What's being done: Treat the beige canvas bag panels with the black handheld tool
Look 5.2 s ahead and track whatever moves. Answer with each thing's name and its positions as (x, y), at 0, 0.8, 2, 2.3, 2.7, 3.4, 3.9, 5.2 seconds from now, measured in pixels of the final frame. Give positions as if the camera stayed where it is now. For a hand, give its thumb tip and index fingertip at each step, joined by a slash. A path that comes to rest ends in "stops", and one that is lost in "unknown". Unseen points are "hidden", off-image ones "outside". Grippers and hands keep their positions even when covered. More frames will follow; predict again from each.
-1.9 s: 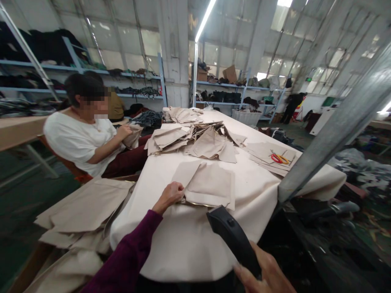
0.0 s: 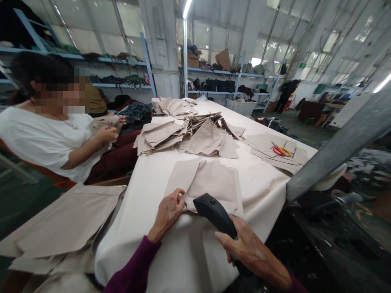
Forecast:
black handheld tool: (216, 215) (225, 214) (210, 203) (199, 204) (233, 213) (250, 185) (254, 182) hidden
left hand: (184, 200)/(185, 198) (191, 202)/(194, 200) (182, 199)/(186, 196) (181, 200)/(186, 197) (165, 201)/(162, 194) (184, 207)/(186, 202) (170, 209)/(166, 209) unknown
right hand: (218, 233)/(219, 232) (227, 231)/(226, 230) (210, 218)/(213, 218) (201, 218)/(201, 217) (233, 230)/(234, 230) (245, 186)/(253, 199) (251, 187)/(256, 199) unknown

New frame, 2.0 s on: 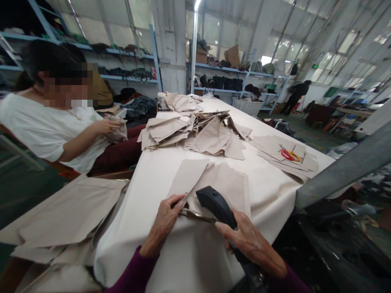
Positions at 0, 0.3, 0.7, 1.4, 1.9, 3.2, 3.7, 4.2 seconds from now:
black handheld tool: (217, 207) (206, 207) (241, 220) (260, 190) (265, 187) hidden hidden (257, 238)
beige canvas bag panel: (209, 184) (212, 184) (207, 190) (207, 191) (210, 191) hidden (205, 146) (187, 180)
left hand: (187, 200)/(190, 197) (186, 201)/(190, 197) (169, 200)/(165, 192) (189, 208)/(190, 202) (173, 209)/(169, 209) unknown
right hand: (217, 223)/(220, 223) (207, 223)/(207, 221) (242, 238)/(241, 237) (255, 190)/(263, 205) (261, 192)/(266, 205) unknown

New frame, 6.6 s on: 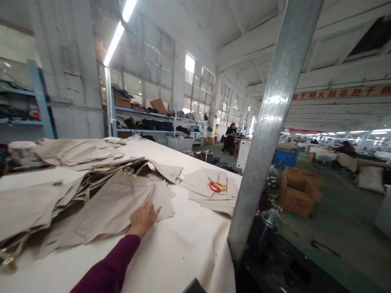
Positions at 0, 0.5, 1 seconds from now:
beige canvas bag panel: (116, 208) (120, 223) outside
left hand: (156, 207)/(152, 207) (115, 236)/(125, 229) outside

